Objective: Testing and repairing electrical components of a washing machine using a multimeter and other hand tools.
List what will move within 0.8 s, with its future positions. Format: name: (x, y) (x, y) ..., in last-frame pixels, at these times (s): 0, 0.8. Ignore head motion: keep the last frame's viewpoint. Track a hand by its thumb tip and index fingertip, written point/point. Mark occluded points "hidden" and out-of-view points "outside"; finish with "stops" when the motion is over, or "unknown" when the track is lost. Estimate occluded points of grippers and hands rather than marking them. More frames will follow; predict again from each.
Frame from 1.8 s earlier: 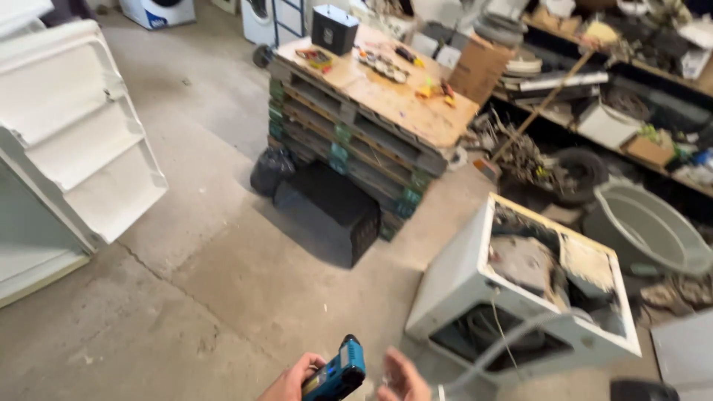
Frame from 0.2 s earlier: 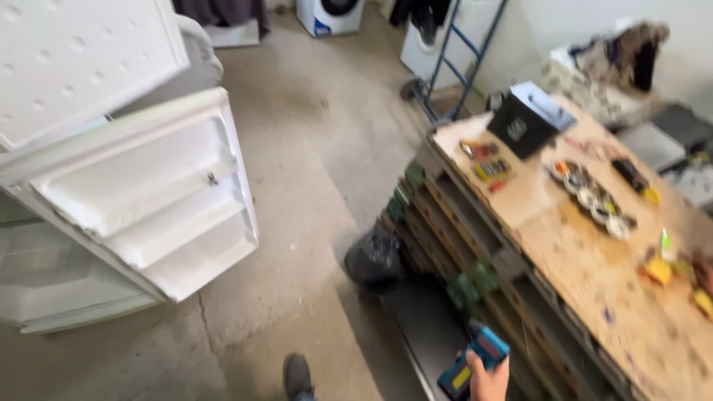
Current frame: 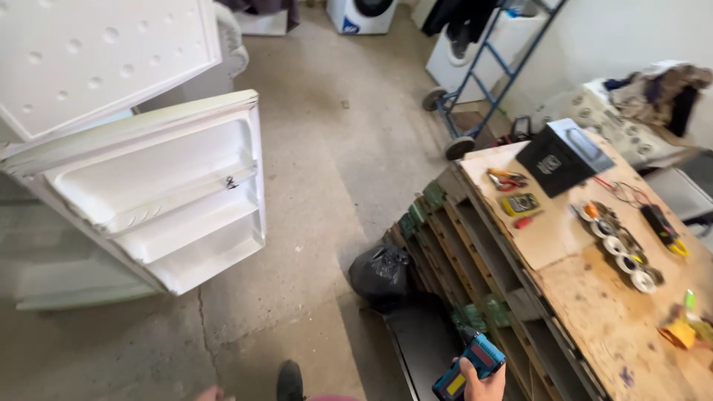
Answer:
blue cordless drill: (470, 365) (430, 282)
left hand: (240, 385)/(226, 383) outside
right hand: (464, 353)/(481, 343) (421, 279)/(428, 257)

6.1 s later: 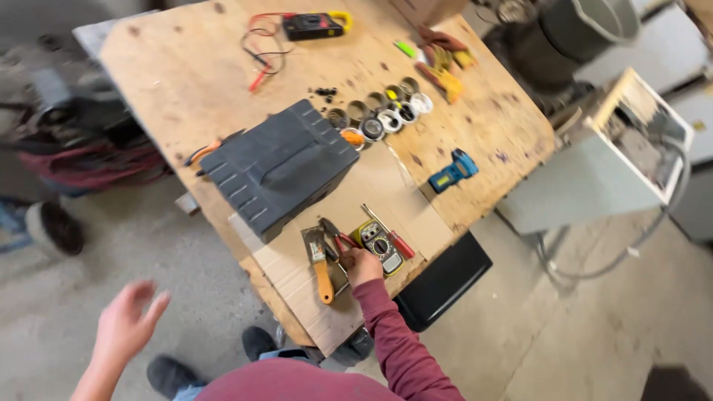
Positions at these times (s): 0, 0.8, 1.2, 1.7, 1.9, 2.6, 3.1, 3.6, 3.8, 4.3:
black plastic toolbox with hinged lid: (281, 167) (283, 189) (272, 189) (258, 179) (252, 172) (261, 177) (259, 184) (256, 180) (256, 182) (262, 183)
red-handled screwdriver: (391, 235) (391, 235) (391, 235) (376, 232) (376, 228) (253, 122) (235, 100) stops
red-handled pliers: (343, 241) (343, 241) (343, 241) (343, 241) (343, 241) (343, 241) (343, 241) (331, 242) (329, 241) (319, 182)
ratchet wrench with black handle: (338, 242) (326, 256) (320, 264) stops
left hand: (175, 277)/(154, 259) (232, 181)/(250, 150) (190, 124)/(219, 132) (171, 108)/(199, 118) (152, 111)/(188, 124) (135, 110)/(190, 136) (163, 135)/(188, 146) (166, 141)/(186, 147) stops
right hand: (348, 258)/(345, 255) (301, 208)/(307, 210) (341, 229)/(346, 225) (402, 241)/(398, 234) (390, 245)/(386, 237) (277, 139)/(271, 128) (364, 267)/(371, 263) (330, 264)/(338, 255) (331, 260)/(336, 255) (329, 218)/(321, 200)

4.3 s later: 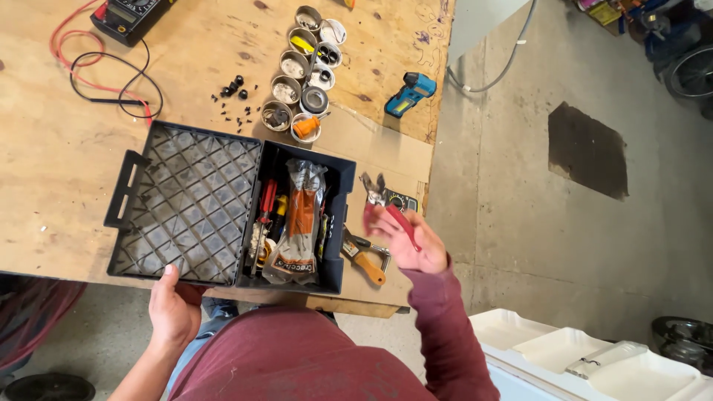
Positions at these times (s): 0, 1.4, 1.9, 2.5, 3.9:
black plastic toolbox with hinged lid: (261, 214) (261, 211) (254, 218) (258, 218) (275, 221)
red-handled pliers: (385, 207) (268, 217) (268, 217) (268, 217) hidden
scraper with orange wooden handle: (363, 261) (377, 253) (273, 230) stops
left hand: (172, 267)/(191, 256) (182, 266)/(198, 261) (173, 273)/(175, 259) (200, 286)/(187, 258) (235, 288)/(220, 254)
right hand: (420, 231)/(397, 220) (371, 272)/(377, 259) (319, 249)/(330, 228) (383, 239)/(398, 222) (403, 99)/(430, 70)

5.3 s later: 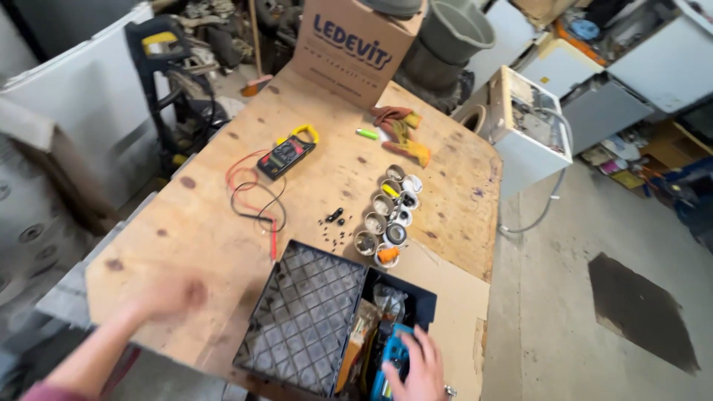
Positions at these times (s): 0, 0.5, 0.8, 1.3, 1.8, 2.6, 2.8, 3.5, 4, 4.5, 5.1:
blue cordless drill: (393, 359) (395, 361) (393, 361) (393, 359) (397, 377) stops
clamp meter with yellow jaws and test leads: (287, 153) (299, 145) (303, 138) outside hidden outside outside outside outside outside outside
left hand: (204, 298)/(205, 296) (294, 172)/(279, 141) (294, 161)/(277, 138) (291, 89)/outside unknown
right hand: (386, 366)/(405, 336) (398, 380)/(402, 369) (390, 384)/(402, 365) (379, 380)/(399, 357) outside outside outside outside outside outside outside

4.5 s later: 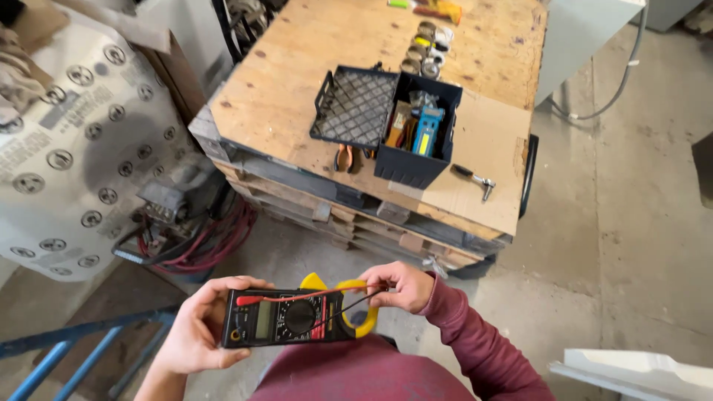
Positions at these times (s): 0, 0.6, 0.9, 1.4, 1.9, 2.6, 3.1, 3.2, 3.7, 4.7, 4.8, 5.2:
clamp meter with yellow jaws and test leads: (299, 316) (315, 347) (319, 343) (312, 334) (322, 275) (297, 220) (313, 313) (313, 317) (320, 318) (375, 259) (379, 260) (384, 259)
left hand: (246, 352)/(249, 281) (264, 335)/(318, 302) (269, 324)/(320, 305) (277, 304)/(311, 286) (297, 288)/(316, 251) (288, 238)/(277, 201) (292, 314)/(314, 271) (293, 318)/(314, 276) (296, 319)/(312, 278) (365, 273)/(356, 237) (369, 274)/(359, 239) (377, 271)/(366, 239)
right hand: (370, 301)/(374, 292) (386, 305)/(374, 298) (393, 296)/(380, 285) (366, 312)/(361, 306) (344, 278)/(337, 277) (368, 323)/(362, 308) (381, 266)/(386, 259) (383, 258)/(389, 253) (378, 266)/(374, 267) (428, 279)/(408, 278) (430, 283)/(412, 278) (435, 237)/(435, 241)

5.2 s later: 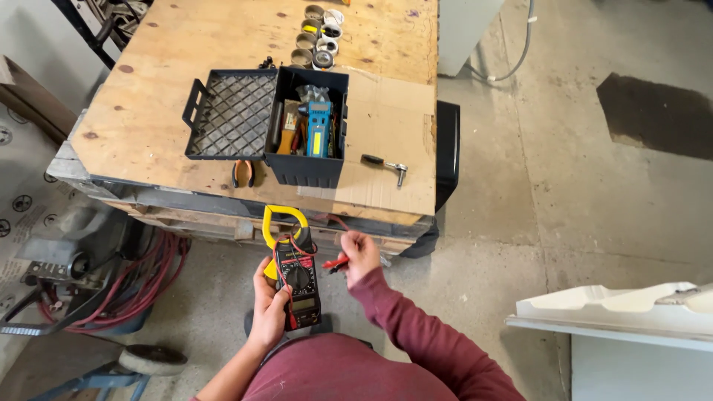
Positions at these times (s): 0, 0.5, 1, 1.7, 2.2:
clamp meter with yellow jaws and test leads: (294, 272) (277, 211) (259, 150) (330, 115) (300, 109)
left hand: (286, 287)/(270, 256) (270, 227)/(256, 193) (256, 164)/(240, 130) (315, 143)/(318, 126) (283, 140)/(271, 108)
right hand: (346, 236)/(347, 239) (325, 170)/(336, 168) (283, 149)/(307, 123) (336, 119)/(358, 97) (303, 120)/(332, 95)

